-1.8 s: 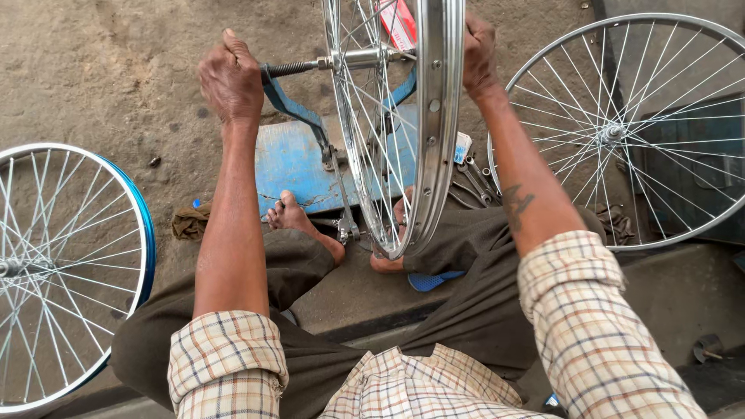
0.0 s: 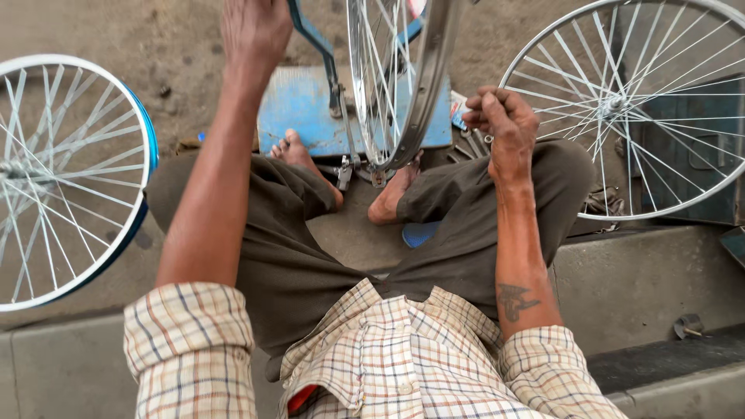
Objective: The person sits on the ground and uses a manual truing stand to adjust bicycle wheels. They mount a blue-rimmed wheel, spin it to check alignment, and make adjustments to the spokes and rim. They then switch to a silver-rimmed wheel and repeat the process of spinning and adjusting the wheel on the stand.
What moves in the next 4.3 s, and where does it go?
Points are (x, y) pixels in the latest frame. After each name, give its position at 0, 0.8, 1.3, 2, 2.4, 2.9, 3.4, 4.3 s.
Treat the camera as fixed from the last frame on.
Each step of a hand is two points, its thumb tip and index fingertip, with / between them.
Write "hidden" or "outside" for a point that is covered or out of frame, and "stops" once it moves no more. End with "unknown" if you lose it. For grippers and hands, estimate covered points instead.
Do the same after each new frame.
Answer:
silver-rimmed bicycle wheel: (398, 52) (408, 34) (458, 30) (488, 28) (488, 24) (489, 20) (495, 23) (326, 22)
right hand: (490, 94)/(481, 90) (479, 40)/(451, 39) (494, 47)/(468, 39) (404, 76)/(400, 71) (414, 72)/(404, 72) (394, 77)/(387, 77) (396, 77)/(389, 78) (636, 138)/(631, 128)

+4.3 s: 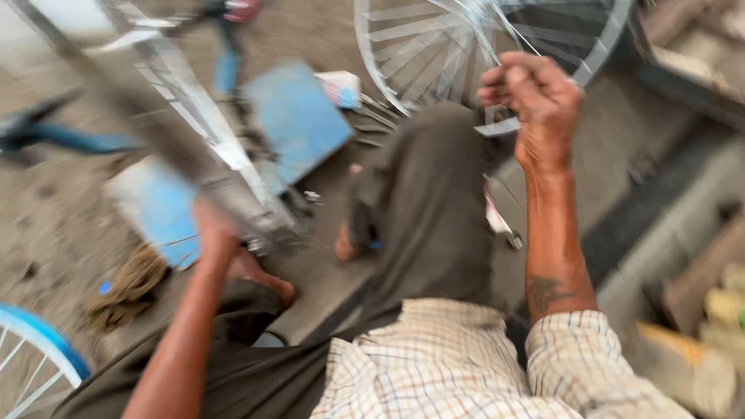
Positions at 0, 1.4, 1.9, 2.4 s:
silver-rimmed bicycle wheel: (163, 99) (290, 72) (294, 71) (295, 61)
left hand: (249, 167)/(238, 170) (281, 162)/(259, 150) (275, 158)/(256, 141) (274, 155)/(254, 141)
right hand: (511, 79)/(502, 70) (542, 181)/(546, 176) (331, 123)/(323, 105) (285, 165)/(280, 151)

